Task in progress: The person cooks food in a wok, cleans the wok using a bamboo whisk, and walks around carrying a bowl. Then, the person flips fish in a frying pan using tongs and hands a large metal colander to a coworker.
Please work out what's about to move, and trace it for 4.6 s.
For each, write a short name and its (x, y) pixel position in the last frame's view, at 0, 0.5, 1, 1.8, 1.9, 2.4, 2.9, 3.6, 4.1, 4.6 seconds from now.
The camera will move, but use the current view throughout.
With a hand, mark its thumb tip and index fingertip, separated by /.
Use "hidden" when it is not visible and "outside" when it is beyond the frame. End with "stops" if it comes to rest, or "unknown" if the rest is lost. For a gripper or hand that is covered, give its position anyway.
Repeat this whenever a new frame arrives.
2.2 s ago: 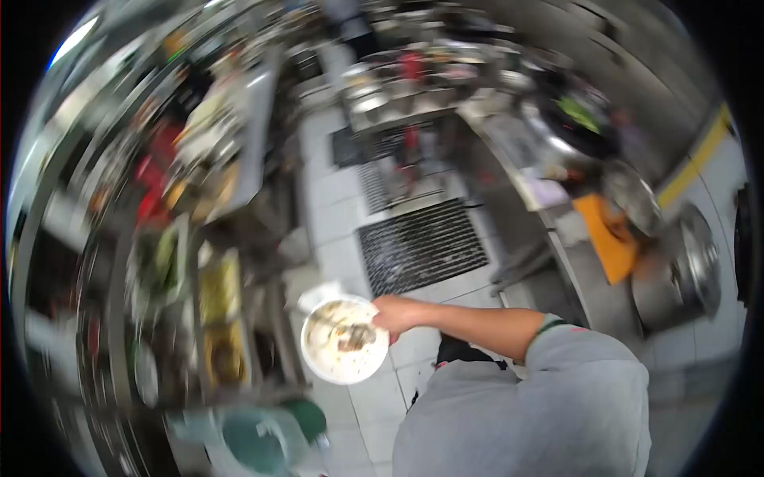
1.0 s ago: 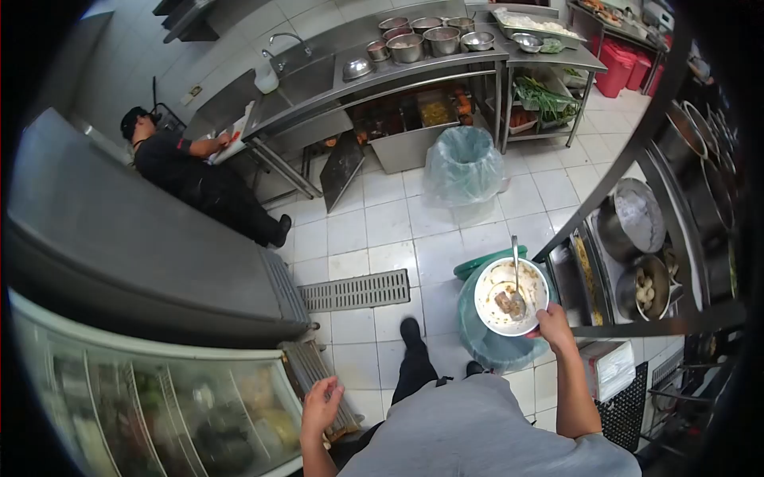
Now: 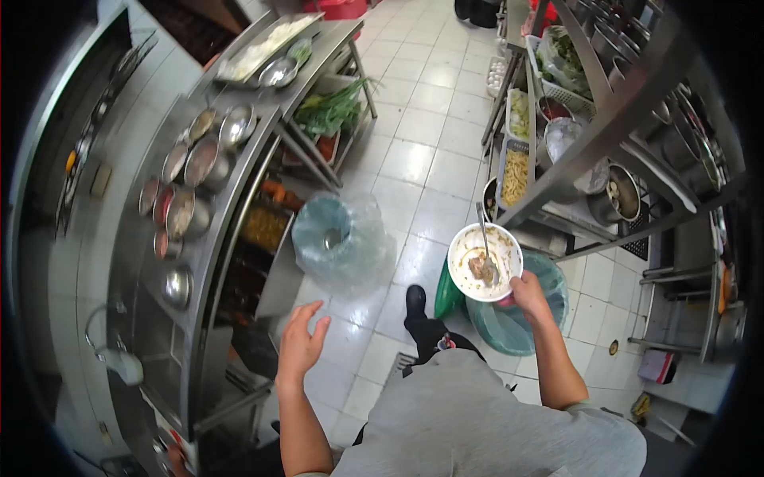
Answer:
white bowl with food scraps and a spoon: (485, 261) (452, 128) (457, 51) outside outside outside outside (274, 6) (242, 19) (206, 36)
left hand: (325, 322)/(319, 308) (300, 242)/(295, 239) (346, 53)/(343, 53) outside/(372, 1) outside outside outside (268, 7)/(265, 10) (237, 22)/(234, 25) (215, 34)/(213, 37)
right hand: (512, 280)/(501, 277) (475, 143)/(465, 142) (473, 59)/(467, 60) outside outside outside outside outside/(282, 3) (249, 13)/(249, 16) (213, 32)/(211, 35)

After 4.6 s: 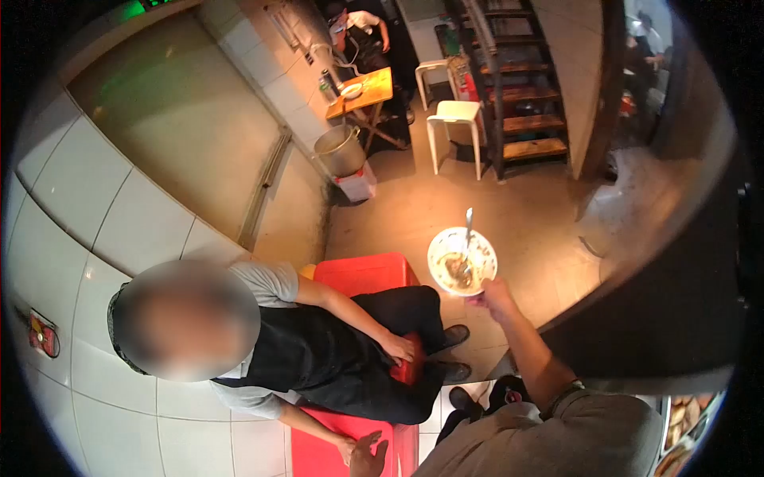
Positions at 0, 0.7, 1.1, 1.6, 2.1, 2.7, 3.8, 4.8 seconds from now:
white bowl with food scraps and a spoon: (462, 261) (480, 164) (494, 160) (502, 161) (524, 147) (578, 141) (563, 72) hidden
clear plastic strip curtain: hidden hidden hidden (526, 67) (585, 81) (549, 32) (533, 18) (538, 35)
left hand: (386, 443)/(379, 434) (419, 263)/(410, 263) (407, 198)/(403, 197) (481, 83)/(485, 78) (587, 97)/(595, 92) (547, 34)/(556, 28) (538, 33)/(544, 26) (547, 62)/(549, 55)
right hand: (482, 281)/(472, 281) (496, 172)/(489, 175) (505, 165)/(502, 170) (504, 172)/(502, 174) (533, 156)/(530, 159) (583, 152)/(580, 152) (561, 70)/(559, 72) (578, 103)/(577, 104)

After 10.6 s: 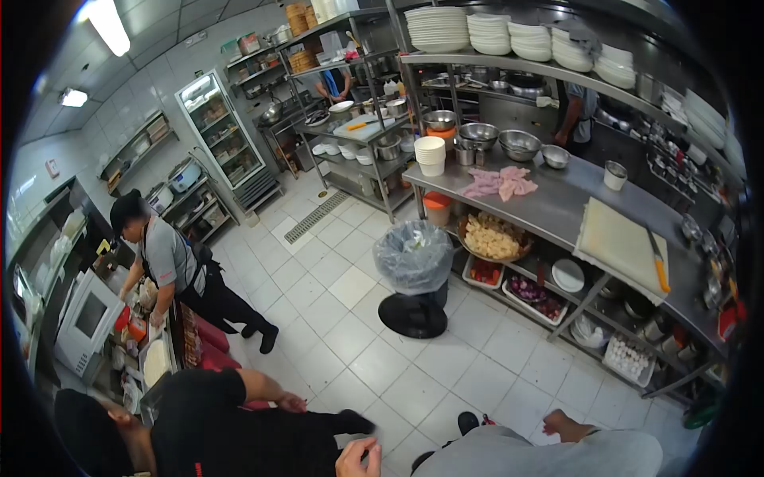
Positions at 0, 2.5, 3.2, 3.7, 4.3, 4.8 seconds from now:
left hand: (374, 450)/(372, 443) (248, 145)/(248, 147) (286, 111)/(287, 111) (308, 93)/(310, 92) (337, 89)/(338, 90) (354, 83)/(355, 84)
right hand: (542, 421)/(542, 427) (313, 170)/(314, 174) (313, 142)/(314, 144) (317, 132)/(318, 134) (328, 126)/(329, 129) (342, 95)/(343, 97)

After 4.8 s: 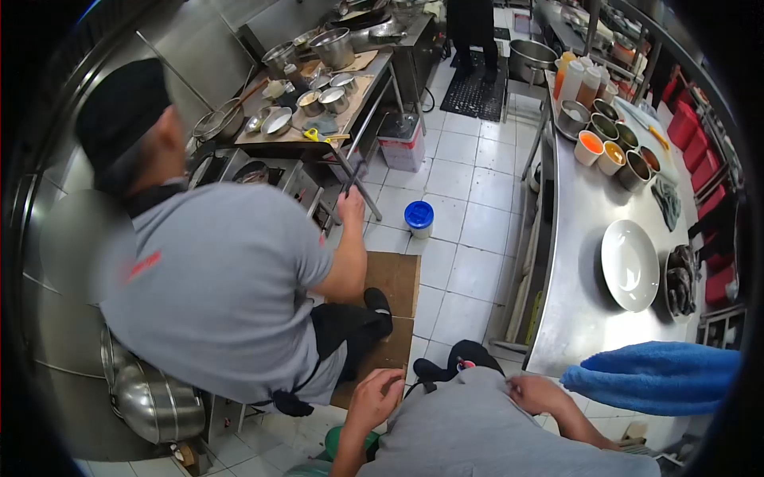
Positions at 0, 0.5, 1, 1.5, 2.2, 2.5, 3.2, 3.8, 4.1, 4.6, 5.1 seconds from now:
metal tongs: (355, 178) (355, 178) (355, 178) (196, 181) (203, 148) (209, 108) (227, 150) (225, 168) stops
black-handled frying pan with fish: (251, 175) (251, 175) (251, 175) (251, 175) (251, 175) (251, 175) (242, 187) stops
left hand: (401, 382)/(400, 372) (390, 300)/(387, 294) (334, 225)/(328, 223) (209, 228)/(193, 233) (200, 191)/(203, 197) (211, 165)/(215, 166) (254, 221)/(266, 220) (255, 205)/(265, 209) (248, 200)/(259, 206) stops
right hand: (508, 397)/(509, 388) (417, 250)/(413, 244) (408, 195)/(404, 196) (479, 216)/(486, 221) (403, 184)/(407, 188) (297, 146)/(295, 156) (263, 146)/(254, 138) (259, 168)/(246, 165) (255, 165)/(245, 161) (250, 161)/(239, 157) (250, 160)/(240, 156)

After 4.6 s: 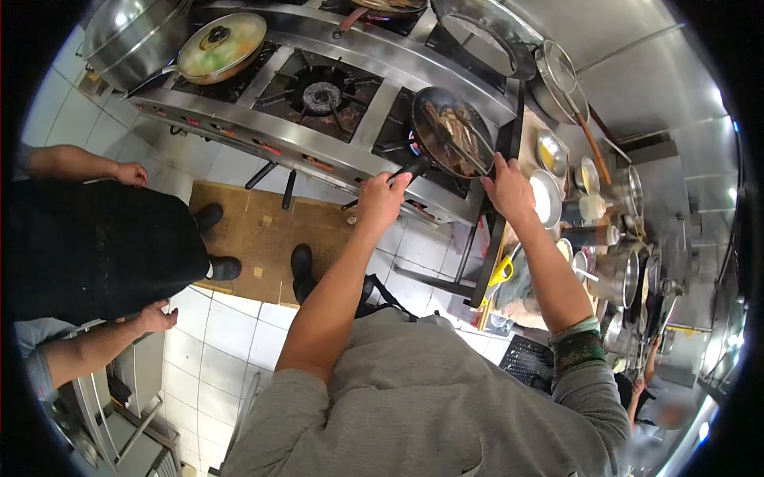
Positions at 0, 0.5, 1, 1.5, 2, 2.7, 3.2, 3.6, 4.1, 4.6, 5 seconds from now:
metal tongs: (470, 149) (474, 147) (482, 148) (484, 151) (478, 155) (471, 149) (456, 153) (455, 148) (544, 178) (496, 395) (498, 345)
left hand: (408, 173)/(399, 189) (406, 173)/(398, 190) (404, 172)/(395, 187) (398, 175)/(391, 188) (386, 191)/(382, 197) (384, 191)/(381, 197) (385, 190)/(382, 197) (384, 191)/(382, 201) (384, 189)/(383, 201) (284, 251)/(276, 259) (275, 240)/(272, 243)
right hand: (487, 180)/(500, 155) (488, 179)/(502, 155) (497, 173)/(508, 153) (496, 177)/(507, 165) (486, 169)/(491, 166) (483, 166)/(482, 165) (466, 181)/(476, 162) (466, 183)/(474, 171) (537, 222)/(533, 209) (488, 410)/(474, 407) (495, 331)/(481, 334)

